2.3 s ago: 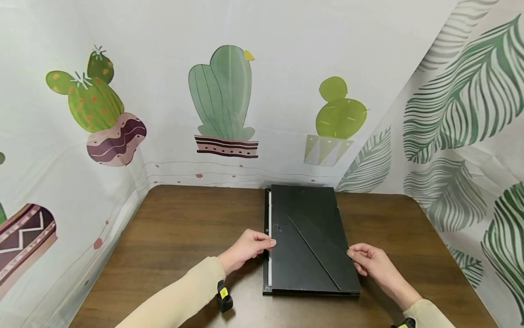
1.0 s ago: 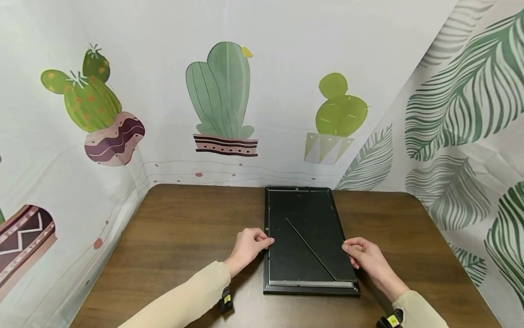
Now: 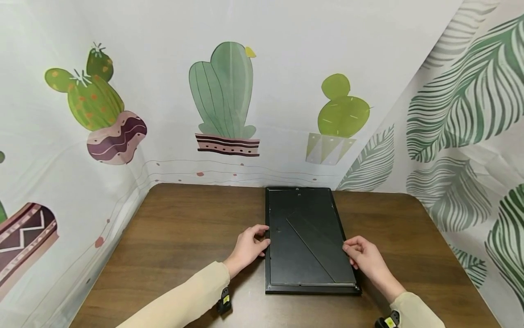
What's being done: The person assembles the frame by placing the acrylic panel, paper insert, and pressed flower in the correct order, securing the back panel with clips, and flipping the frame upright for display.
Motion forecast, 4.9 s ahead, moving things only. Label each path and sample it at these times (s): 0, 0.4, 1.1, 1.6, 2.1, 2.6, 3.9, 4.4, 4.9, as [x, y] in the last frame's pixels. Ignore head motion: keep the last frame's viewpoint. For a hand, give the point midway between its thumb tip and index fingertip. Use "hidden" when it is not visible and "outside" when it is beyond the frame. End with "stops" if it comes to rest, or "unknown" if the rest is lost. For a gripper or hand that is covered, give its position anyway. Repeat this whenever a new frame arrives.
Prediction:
right hand: [345, 248] [345, 249] [345, 252] [343, 239] [342, 238] [341, 229] [336, 211] [337, 221] [339, 220]

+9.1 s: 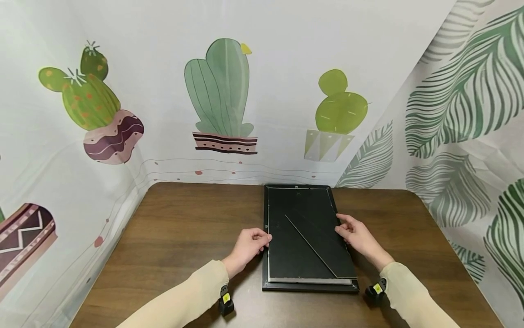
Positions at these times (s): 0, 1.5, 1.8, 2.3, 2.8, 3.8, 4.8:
black back panel with stand: [306, 231] [310, 255] [310, 256] [309, 249] [305, 242] [303, 233] [303, 231]
left hand: [272, 240] [272, 266] [272, 266] [271, 258] [269, 248] [267, 241] [269, 254]
right hand: [337, 222] [342, 245] [343, 246] [341, 239] stops

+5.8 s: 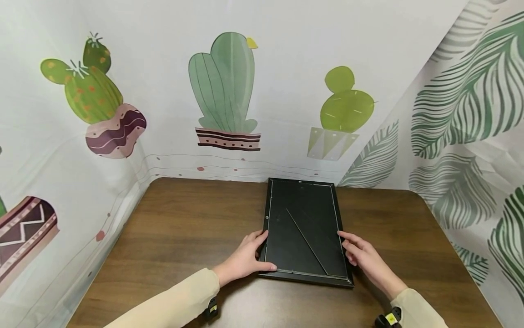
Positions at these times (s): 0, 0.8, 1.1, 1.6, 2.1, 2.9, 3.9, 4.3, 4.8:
right hand: [342, 237] [341, 238] [339, 239] [337, 240] [339, 223] [334, 213] [334, 212] [326, 197] [319, 191]

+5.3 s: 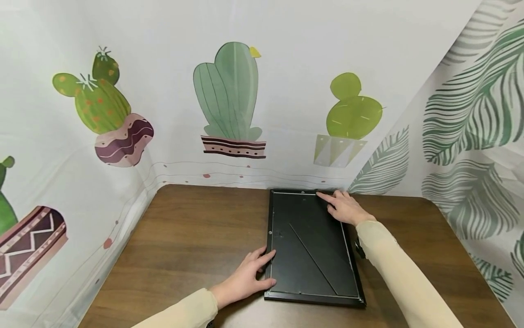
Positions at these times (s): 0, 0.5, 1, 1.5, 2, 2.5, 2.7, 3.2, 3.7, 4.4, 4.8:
left hand: [277, 266] [276, 266] [277, 266] [276, 266] [275, 264] [272, 222] [273, 215] [275, 214] [275, 216] [273, 218] [273, 240]
right hand: [324, 199] [324, 201] [326, 203] [340, 213] [345, 231] stops

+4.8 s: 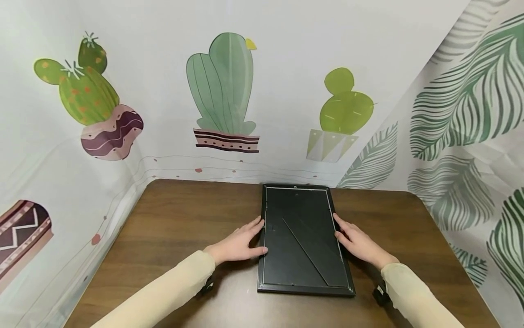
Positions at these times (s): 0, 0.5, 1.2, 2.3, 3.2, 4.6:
left hand: [266, 235] [267, 238] [268, 238] [278, 242] [289, 257] [286, 253]

